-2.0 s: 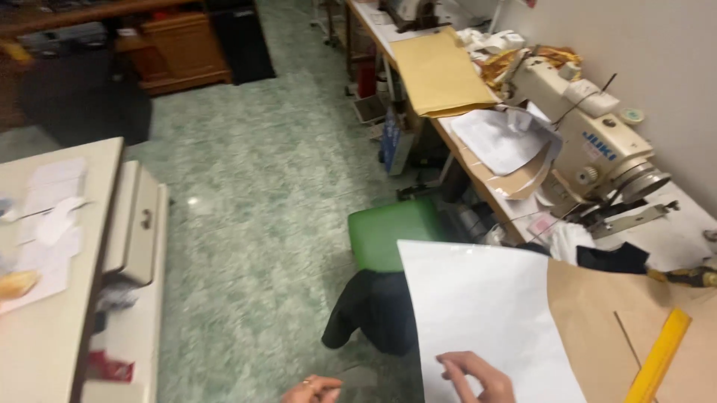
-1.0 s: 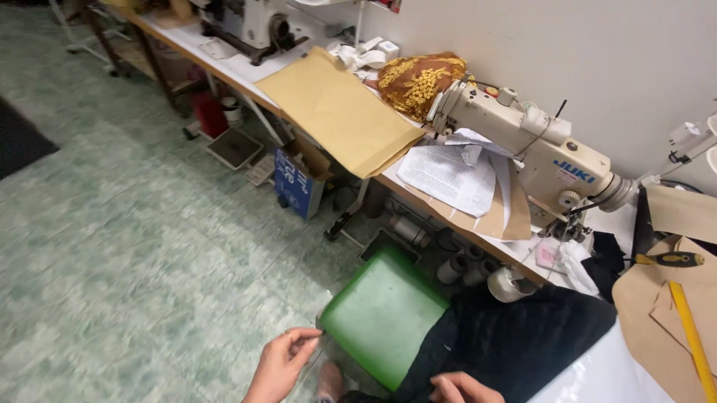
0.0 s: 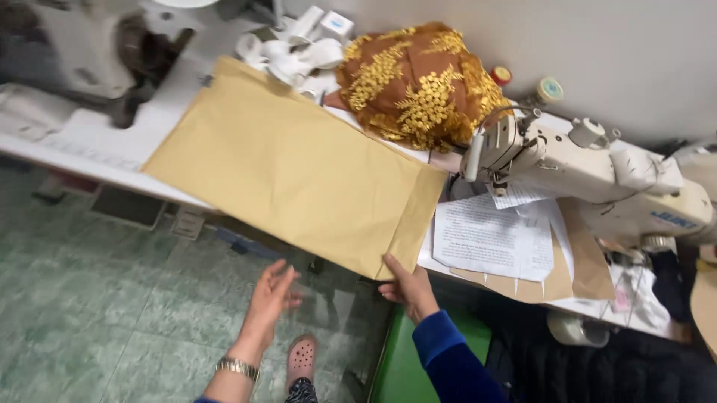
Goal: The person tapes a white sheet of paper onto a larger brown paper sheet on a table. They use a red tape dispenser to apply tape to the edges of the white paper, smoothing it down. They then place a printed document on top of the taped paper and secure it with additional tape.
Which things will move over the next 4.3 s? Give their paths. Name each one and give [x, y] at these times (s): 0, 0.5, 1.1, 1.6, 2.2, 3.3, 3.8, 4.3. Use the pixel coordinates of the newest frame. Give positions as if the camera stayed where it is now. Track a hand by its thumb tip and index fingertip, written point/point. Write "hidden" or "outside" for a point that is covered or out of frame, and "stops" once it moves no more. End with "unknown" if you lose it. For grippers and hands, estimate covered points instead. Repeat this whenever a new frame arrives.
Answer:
folded tan paper with binder clip: [297, 168] [293, 149] [301, 161] [315, 167] [304, 166] [304, 166] [327, 176] [327, 176]
left hand: [291, 271]/[284, 261] [317, 238]/[324, 249] [312, 247]/[345, 225] [345, 244]/[362, 232] [274, 240]/[272, 235] [247, 245]/[249, 264] [275, 250]/[290, 257] outside
right hand: [385, 256]/[390, 259] [409, 192]/[410, 196] [420, 228]/[425, 226] [420, 229]/[422, 227] [423, 235]/[426, 231] [422, 234]/[428, 230] [428, 291]/[442, 275] outside

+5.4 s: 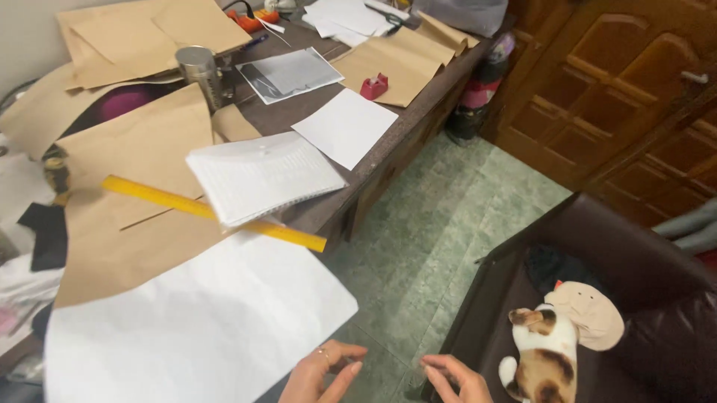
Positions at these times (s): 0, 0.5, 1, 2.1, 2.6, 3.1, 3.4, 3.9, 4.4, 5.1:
red tape dispenser: [374, 86] [374, 86] [374, 86] [377, 86] [378, 85] [378, 83] [378, 82] [378, 81] [379, 79] [310, 68]
strip of clear tape: hidden hidden hidden hidden hidden hidden [388, 77] [390, 75] [383, 72] [397, 65]
left hand: [359, 359]/[368, 351] [403, 222]/[402, 220] [393, 167]/[389, 168] [382, 95]/[369, 83] [385, 91]/[373, 83] [386, 89]/[373, 82] [385, 88]/[373, 82] [385, 89]/[373, 82] [386, 88]/[373, 80] [318, 79]/[302, 68]
right hand: [427, 366]/[419, 361] [469, 219]/[462, 219] [451, 135]/[441, 139] [377, 79]/[378, 85] [379, 83]/[379, 85] [385, 76]/[386, 77] [392, 74]/[395, 75] [394, 72]/[395, 72] [386, 70]/[387, 70] [400, 62]/[398, 67]

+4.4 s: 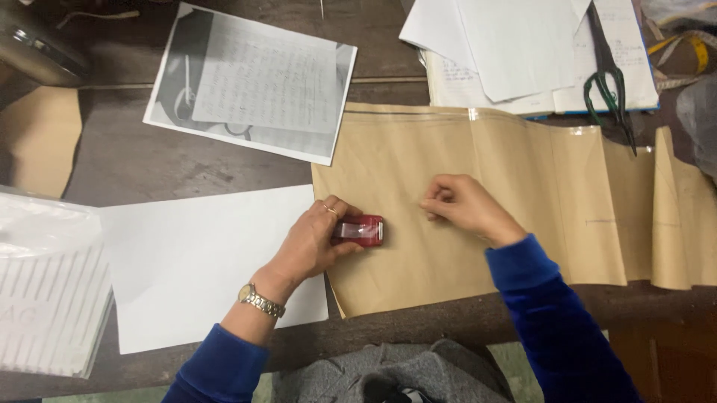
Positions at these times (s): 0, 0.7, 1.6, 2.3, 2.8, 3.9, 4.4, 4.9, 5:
red tape dispenser: [358, 231] [264, 106] [240, 112] stops
blank white paper sheet: [213, 269] [213, 269] [204, 273] [194, 273] [191, 266] stops
strip of clear tape: [412, 205] [439, 225] [355, 275] [357, 288] [304, 296] [288, 286] [308, 261] stops
left hand: [359, 254]/[359, 218] [269, 135]/[251, 95] [285, 268]/[292, 220] [278, 275]/[285, 230] [303, 287]/[310, 268] [288, 275]/[283, 273] [301, 249]/[295, 247] stops
right hand: [421, 208]/[424, 208] [448, 229]/[442, 226] [362, 283]/[357, 272] [359, 305]/[361, 290] [307, 308]/[305, 297] [290, 301]/[297, 299] [311, 278]/[329, 271] stops

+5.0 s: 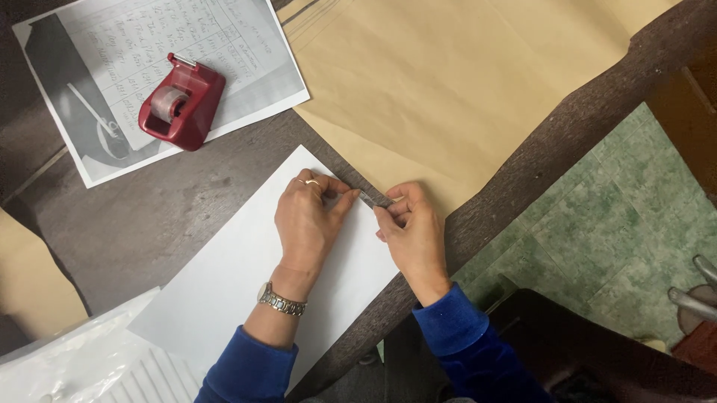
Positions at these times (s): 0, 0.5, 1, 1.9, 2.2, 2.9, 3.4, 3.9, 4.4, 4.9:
long brown paper sheet with drawn lines: [467, 64] [467, 64] [467, 64] [467, 64] [467, 64] [473, 46] [472, 48] [474, 48] [478, 48] [483, 49]
left hand: [356, 195]/[344, 197] [357, 195]/[343, 197] [357, 198]/[343, 197] [359, 197]/[328, 184] [322, 182]/[310, 170] [407, 223]/[409, 211] [417, 201]/[412, 202] [408, 194]/[406, 195] [430, 204]/[431, 196] [435, 202]/[430, 198]
right hand: [379, 211]/[389, 198] [378, 210]/[388, 200] [375, 211]/[384, 200] [367, 238]/[363, 209] [399, 259]/[395, 244] [428, 227]/[434, 221] [446, 199]/[440, 195] [450, 200]/[444, 197] [447, 202]/[442, 201] [446, 197]/[441, 187]

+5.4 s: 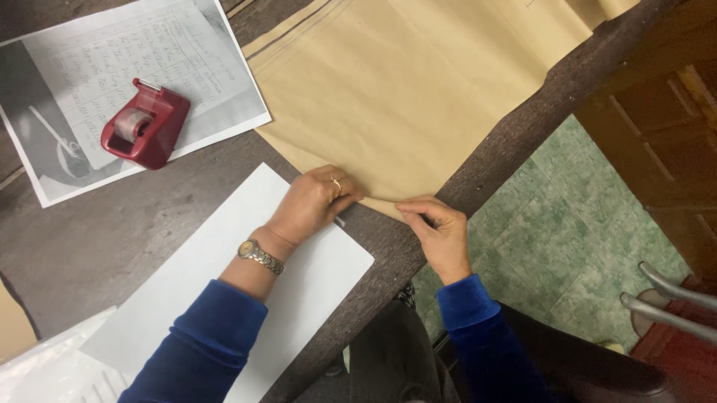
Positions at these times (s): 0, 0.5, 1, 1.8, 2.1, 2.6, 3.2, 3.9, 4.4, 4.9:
blank white paper sheet: [225, 301] [225, 301] [225, 301] [241, 308] [256, 302] [273, 281] [266, 264] [271, 273] [275, 277] [275, 279]
strip of clear tape: [339, 222] [339, 222] [339, 222] [335, 220] [334, 230] [341, 225] [349, 219] [349, 219] [341, 211] [332, 202]
long brown paper sheet with drawn lines: [416, 77] [400, 106] stops
left hand: [362, 199]/[357, 199] [338, 209]/[341, 204] [252, 202]/[226, 179] [258, 226]/[252, 219] [233, 230]/[224, 218] [265, 198]/[255, 191] [296, 191]/[287, 177] [296, 191]/[287, 183] [296, 188]/[288, 184] [293, 186]/[289, 184]
right hand: [403, 210]/[397, 205] [409, 237]/[385, 238] [386, 207]/[374, 198] [373, 217]/[361, 213] [382, 212]/[364, 217] [374, 261]/[382, 253] [370, 257]/[379, 258] [380, 255]/[385, 259] [382, 255]/[389, 260] [382, 258]/[394, 248]

